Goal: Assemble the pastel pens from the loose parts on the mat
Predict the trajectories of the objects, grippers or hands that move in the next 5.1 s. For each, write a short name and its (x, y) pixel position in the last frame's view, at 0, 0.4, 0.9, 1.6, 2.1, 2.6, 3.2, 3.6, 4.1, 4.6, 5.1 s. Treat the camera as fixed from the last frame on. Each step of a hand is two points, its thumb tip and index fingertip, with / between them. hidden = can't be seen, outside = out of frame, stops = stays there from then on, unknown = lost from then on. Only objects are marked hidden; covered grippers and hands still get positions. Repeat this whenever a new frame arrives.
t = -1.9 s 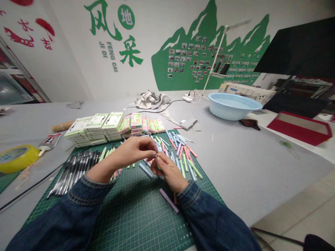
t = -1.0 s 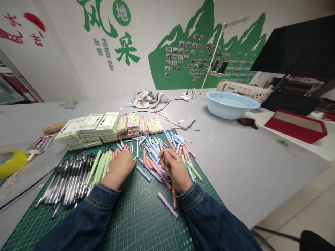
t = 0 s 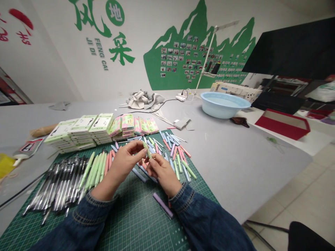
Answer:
green pen body with refill: (151, 158) (153, 161) (157, 153) (154, 159) (152, 156) (152, 157) (151, 159) (152, 161) (147, 159) (149, 162) (151, 165)
green pen front section: (147, 149) (126, 137) (129, 167) (129, 167) (129, 167) (129, 167) (129, 167) (131, 162) (134, 143) (144, 152) (145, 154)
left hand: (149, 150)/(148, 151) (128, 141)/(128, 140) (129, 151)/(129, 153) (142, 142)/(141, 140) (147, 144)/(146, 141) (148, 144)/(147, 141) (144, 148)/(145, 144) (130, 164)/(127, 166) (133, 143)/(134, 141) (145, 153)/(146, 154) (147, 154)/(148, 154)
right hand: (151, 158)/(147, 163) (153, 156)/(149, 164) (158, 152)/(156, 159) (154, 154)/(151, 162) (153, 156)/(150, 163) (153, 157)/(150, 163) (153, 156)/(150, 163) (152, 157)/(149, 164) (149, 160)/(145, 167) (147, 161)/(146, 164) (144, 166)/(151, 166)

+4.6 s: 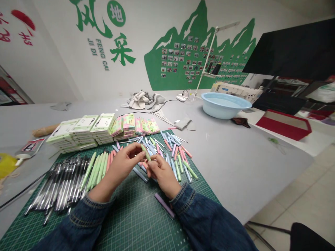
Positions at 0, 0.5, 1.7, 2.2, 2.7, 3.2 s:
green pen body with refill: (150, 162) (153, 165) (155, 174) (152, 174) (148, 168) (152, 169)

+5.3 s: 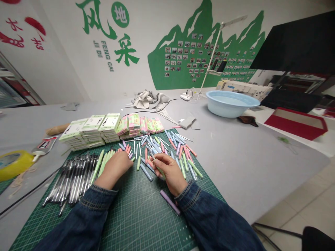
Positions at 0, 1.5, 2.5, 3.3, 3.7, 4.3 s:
green pen body with refill: (158, 167) (157, 167) (158, 168) (158, 171) (157, 175) (156, 175)
green pen front section: (131, 160) (148, 148) (150, 152) (149, 152) (146, 154) (145, 156)
left hand: (130, 162)/(130, 164) (153, 151)/(152, 149) (151, 152)/(154, 150) (150, 151)/(153, 148) (147, 154)/(151, 150) (144, 153)/(146, 151)
right hand: (155, 161)/(152, 160) (154, 160)/(153, 159) (154, 163)/(154, 163) (153, 162)/(151, 166) (152, 162)/(147, 171) (153, 162)/(145, 167)

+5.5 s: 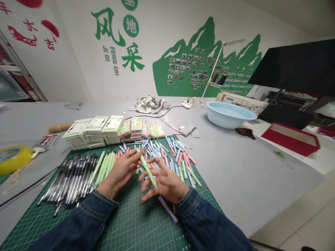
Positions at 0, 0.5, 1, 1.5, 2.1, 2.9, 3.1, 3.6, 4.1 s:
green pen body with refill: (151, 176) (155, 174) (152, 170) (153, 171) (152, 171) (151, 171) (151, 171) (154, 169) (162, 164)
green pen front section: (141, 157) (146, 158) (147, 160) (148, 159) (147, 159) (139, 150) (131, 145) (140, 166) (140, 166)
left hand: (142, 153)/(144, 153) (151, 159)/(148, 163) (150, 158)/(143, 163) (150, 160)/(149, 158) (149, 158)/(148, 160) (139, 146)/(135, 149) (130, 140)/(129, 144) (142, 155)/(138, 156) (158, 145)/(160, 146)
right hand: (158, 177)/(148, 165) (150, 171)/(150, 172) (149, 173)/(153, 173) (150, 173)/(152, 172) (149, 172)/(149, 168) (148, 174)/(146, 170) (148, 174)/(146, 170) (152, 172)/(149, 168) (159, 166)/(156, 161)

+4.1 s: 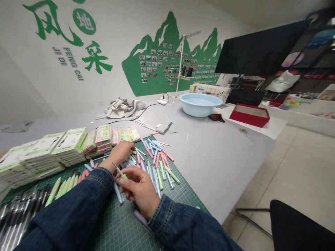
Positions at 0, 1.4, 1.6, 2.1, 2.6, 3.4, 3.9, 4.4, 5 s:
green pen body with refill: (124, 177) (120, 183) (120, 181) (119, 192) (119, 196) (116, 194) (116, 201) (114, 204) (106, 189)
green pen front section: hidden (101, 163) (109, 170) (106, 173) (105, 176) (102, 179) (102, 182) (102, 182) (99, 179)
left hand: (132, 152)/(135, 152) (104, 161)/(107, 161) (114, 169)/(115, 174) (111, 172)/(113, 178) (108, 174)/(113, 177) (105, 177)/(110, 179) (105, 178)/(110, 182) (104, 180)/(109, 183) (94, 173)/(96, 173)
right hand: (119, 182)/(117, 176) (113, 186)/(114, 181) (114, 184)/(117, 179) (114, 185)/(117, 187) (115, 182)/(111, 194) (109, 192)/(113, 192) (110, 189)/(104, 204) (108, 192)/(104, 202) (107, 197)/(100, 188)

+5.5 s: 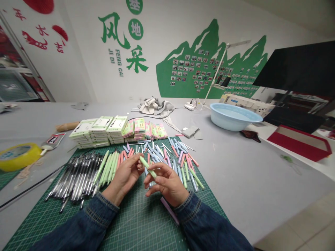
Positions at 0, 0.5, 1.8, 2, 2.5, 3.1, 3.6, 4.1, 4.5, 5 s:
green pen body with refill: (151, 172) (149, 173) (121, 167) stops
green pen barrel: (184, 178) (184, 178) hidden hidden hidden hidden hidden (163, 166) (158, 167) (156, 171)
left hand: (141, 154)/(142, 155) (140, 154)/(143, 156) (146, 169)/(150, 164) (153, 177)/(156, 161) (158, 182)/(161, 164) (151, 173)/(153, 158) (131, 156)/(132, 149) (157, 174)/(158, 166) (153, 170)/(153, 168) (154, 174)/(154, 167)
right hand: (156, 179)/(150, 170) (153, 181)/(147, 171) (168, 163)/(165, 159) (161, 171)/(156, 169) (168, 166)/(165, 164) (187, 171)/(183, 168) (186, 172)/(182, 168) (168, 161)/(171, 162) (161, 167)/(165, 164) (159, 174)/(155, 172)

